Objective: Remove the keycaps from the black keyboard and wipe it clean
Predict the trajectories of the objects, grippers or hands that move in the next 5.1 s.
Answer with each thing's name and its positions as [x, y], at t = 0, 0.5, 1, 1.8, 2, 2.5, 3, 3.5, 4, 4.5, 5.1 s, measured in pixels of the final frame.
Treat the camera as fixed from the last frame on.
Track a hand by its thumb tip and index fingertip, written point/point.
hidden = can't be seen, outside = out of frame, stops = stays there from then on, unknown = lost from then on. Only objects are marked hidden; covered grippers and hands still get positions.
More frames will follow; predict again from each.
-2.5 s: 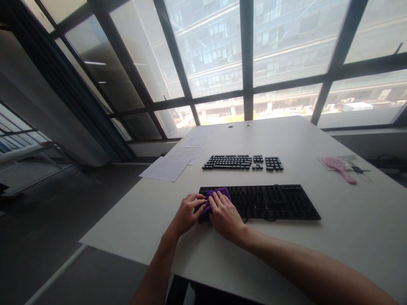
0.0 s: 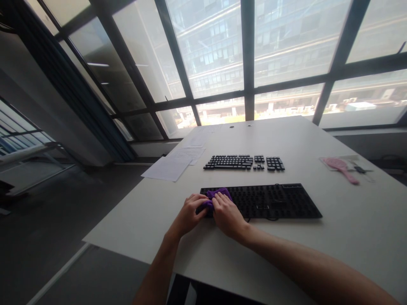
purple cleaning cloth: [216, 200] [216, 200] [217, 199] [217, 204] [213, 202] [217, 205] [215, 200] [213, 204] [218, 194] [220, 193] [219, 190]
left hand: [207, 209]/[211, 203] [207, 208]/[211, 203] [206, 206]/[210, 199] [210, 218]/[211, 193] [211, 218]/[210, 192] [209, 217]/[210, 192] [213, 221]/[211, 193] [212, 222]/[209, 192] stops
right hand: [216, 209]/[211, 199] [216, 209]/[211, 199] [216, 207]/[211, 196] [217, 211]/[213, 207] [215, 209]/[207, 199] [222, 214]/[216, 214] [226, 203]/[214, 197] [221, 210]/[211, 209] [227, 194]/[217, 191] [225, 198]/[217, 197] [219, 199]/[212, 190]

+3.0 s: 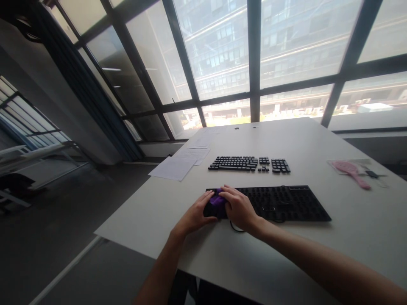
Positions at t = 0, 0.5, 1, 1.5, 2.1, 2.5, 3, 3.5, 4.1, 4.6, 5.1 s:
purple cleaning cloth: [219, 199] [217, 203] [222, 194] [224, 193] [223, 190] [233, 190] [224, 199] [232, 196] [230, 201] [225, 201] [225, 202]
left hand: [217, 220]/[215, 192] [216, 220]/[213, 192] [216, 222]/[212, 191] [215, 222]/[212, 191] [214, 221]/[212, 191] [214, 219]/[211, 191] [214, 220]/[212, 191] [214, 219]/[211, 191] [214, 219]/[211, 191] [220, 219]/[224, 196] [219, 216]/[226, 204]
right hand: [230, 203]/[218, 196] [225, 209]/[215, 208] [231, 194]/[221, 190] [229, 197]/[221, 197] [223, 198]/[216, 189] [235, 195]/[230, 192] [224, 212]/[214, 200] [232, 207]/[226, 196] [229, 211]/[223, 206] [224, 216]/[218, 202] [226, 213]/[220, 210]

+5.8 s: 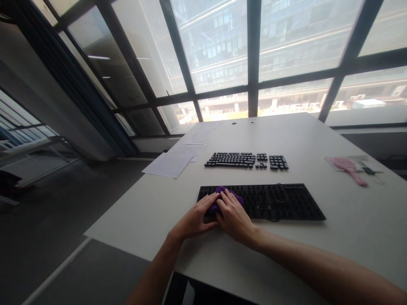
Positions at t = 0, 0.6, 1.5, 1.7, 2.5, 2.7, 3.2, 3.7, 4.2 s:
left hand: [218, 224]/[221, 195] [216, 217]/[222, 199] [214, 216]/[220, 203] [213, 214]/[219, 203] [216, 215]/[220, 202] [214, 214]/[220, 202] [213, 213]/[219, 203] stops
right hand: [218, 212]/[215, 199] [220, 206]/[216, 203] [220, 214]/[215, 204] [219, 215]/[214, 203] [222, 209]/[216, 203] [219, 215]/[214, 205] [223, 215]/[217, 207] [222, 214]/[216, 204] [222, 214]/[218, 208]

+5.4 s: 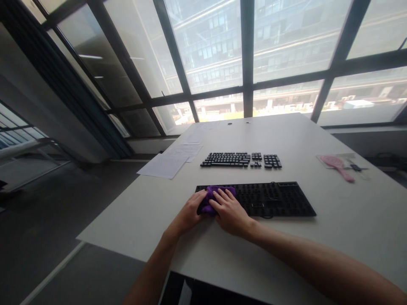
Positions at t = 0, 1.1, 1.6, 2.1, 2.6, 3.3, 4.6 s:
purple cleaning cloth: [217, 199] [214, 204] [226, 193] [224, 193] [247, 184] [225, 197] [238, 201]
right hand: [216, 215]/[209, 203] [212, 219]/[205, 210] [225, 201]/[220, 195] [223, 204]/[214, 197] [257, 189]/[247, 188] [221, 211]/[212, 204] [248, 211]/[231, 203]

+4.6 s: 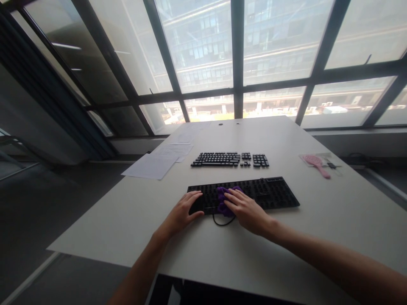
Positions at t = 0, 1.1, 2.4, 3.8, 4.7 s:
purple cleaning cloth: [228, 200] [259, 187] [262, 184] [294, 173] [280, 189]
black keyboard without keycaps: [242, 196] [237, 195] [235, 192] stops
left hand: [202, 211]/[203, 194] [258, 213]/[259, 183] [261, 205]/[264, 184] [263, 205]/[270, 196] [262, 205]/[271, 188]
right hand: [238, 209]/[222, 202] [255, 198]/[253, 181] [264, 198]/[253, 190] [297, 174]/[289, 169] [277, 200]/[268, 186]

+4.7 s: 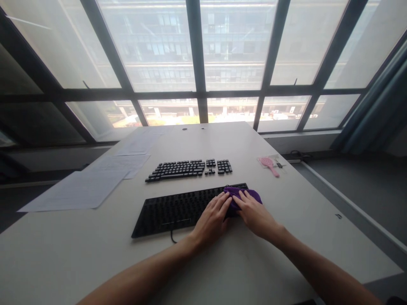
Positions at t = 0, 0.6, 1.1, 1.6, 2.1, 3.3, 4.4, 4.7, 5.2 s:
purple cleaning cloth: [242, 197] [241, 198] [241, 186] [242, 188] [242, 189] [240, 188] [248, 181] [239, 189] [243, 200]
right hand: [240, 209]/[231, 195] [242, 207]/[232, 198] [248, 189]/[242, 184] [239, 192]/[237, 183] [238, 193]/[232, 185] [236, 195]/[229, 187] [252, 183]/[248, 179] [242, 191]/[237, 186] [243, 202]/[241, 200]

